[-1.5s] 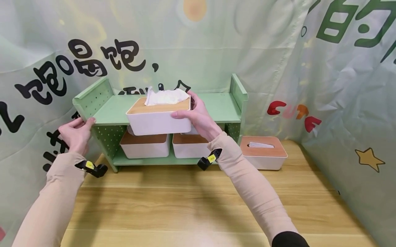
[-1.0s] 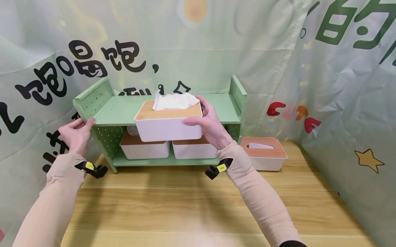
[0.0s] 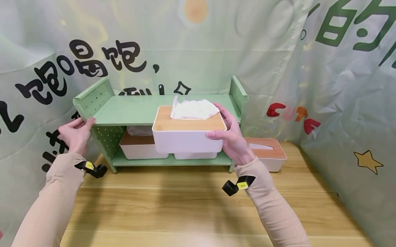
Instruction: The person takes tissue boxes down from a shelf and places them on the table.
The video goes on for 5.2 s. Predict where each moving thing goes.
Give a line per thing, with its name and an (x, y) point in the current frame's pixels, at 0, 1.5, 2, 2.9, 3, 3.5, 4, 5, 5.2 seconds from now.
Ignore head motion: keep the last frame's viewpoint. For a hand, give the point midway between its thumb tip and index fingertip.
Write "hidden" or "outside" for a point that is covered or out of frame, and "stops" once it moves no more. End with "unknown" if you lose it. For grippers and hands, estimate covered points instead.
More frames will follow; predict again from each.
white tissue box with light wooden lid: (189, 130) (206, 151) (210, 158) (219, 169) (219, 169) (222, 173) (222, 178) (229, 185) (233, 186)
right hand: (213, 117) (228, 141) (231, 149) (238, 160) (239, 161) (242, 165) (242, 170) (247, 177) (250, 177)

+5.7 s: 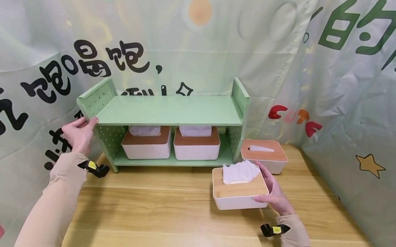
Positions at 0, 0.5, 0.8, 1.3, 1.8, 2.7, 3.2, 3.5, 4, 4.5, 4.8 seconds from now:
white tissue box with light wooden lid: (239, 188) (247, 190) (252, 190) (254, 191) (257, 193) (257, 193) (259, 192) (262, 191) (266, 191) stops
right hand: (257, 179) (264, 181) (269, 182) (271, 183) (275, 187) (273, 183) (275, 179) (278, 179) (281, 179) (284, 179) (284, 179)

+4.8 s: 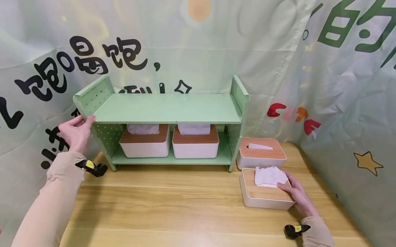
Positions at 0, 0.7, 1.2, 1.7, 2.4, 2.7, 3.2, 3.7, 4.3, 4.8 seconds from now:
right hand: (283, 177) (283, 178) (284, 178) (284, 177) (284, 177) (284, 177) (285, 178) (287, 176) (289, 168) (282, 163)

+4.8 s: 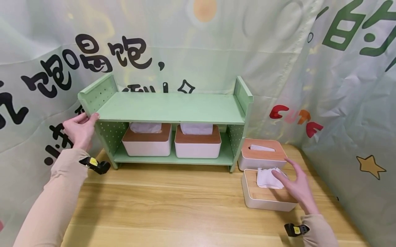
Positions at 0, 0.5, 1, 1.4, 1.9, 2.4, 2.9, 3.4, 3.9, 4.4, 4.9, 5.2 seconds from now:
right hand: (284, 165) (270, 164) (252, 164) (240, 164) (232, 160) (225, 155) (221, 146) (218, 140) stops

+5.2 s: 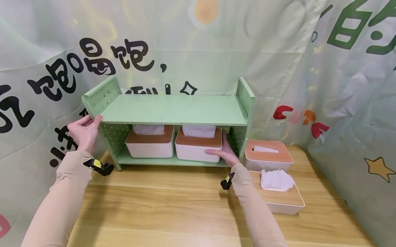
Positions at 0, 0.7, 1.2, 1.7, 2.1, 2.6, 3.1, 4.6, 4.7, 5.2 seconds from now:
white tissue box with reddish wooden lid: (199, 145) (198, 146) (197, 146) (198, 147) (199, 147) (199, 150) (200, 152) (202, 162) (202, 162) (203, 167)
right hand: (219, 140) (218, 142) (218, 141) (219, 142) (219, 142) (220, 145) (222, 148) (224, 158) (224, 158) (225, 162)

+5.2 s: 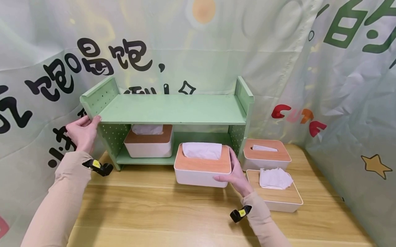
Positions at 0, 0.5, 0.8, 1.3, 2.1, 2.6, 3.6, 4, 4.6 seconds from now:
white tissue box with reddish wooden lid: (202, 166) (203, 171) (204, 173) (204, 176) (205, 179) (205, 182) (204, 184) stops
right hand: (224, 161) (224, 166) (225, 168) (225, 171) (226, 175) (226, 177) (225, 179) (225, 179) (229, 181)

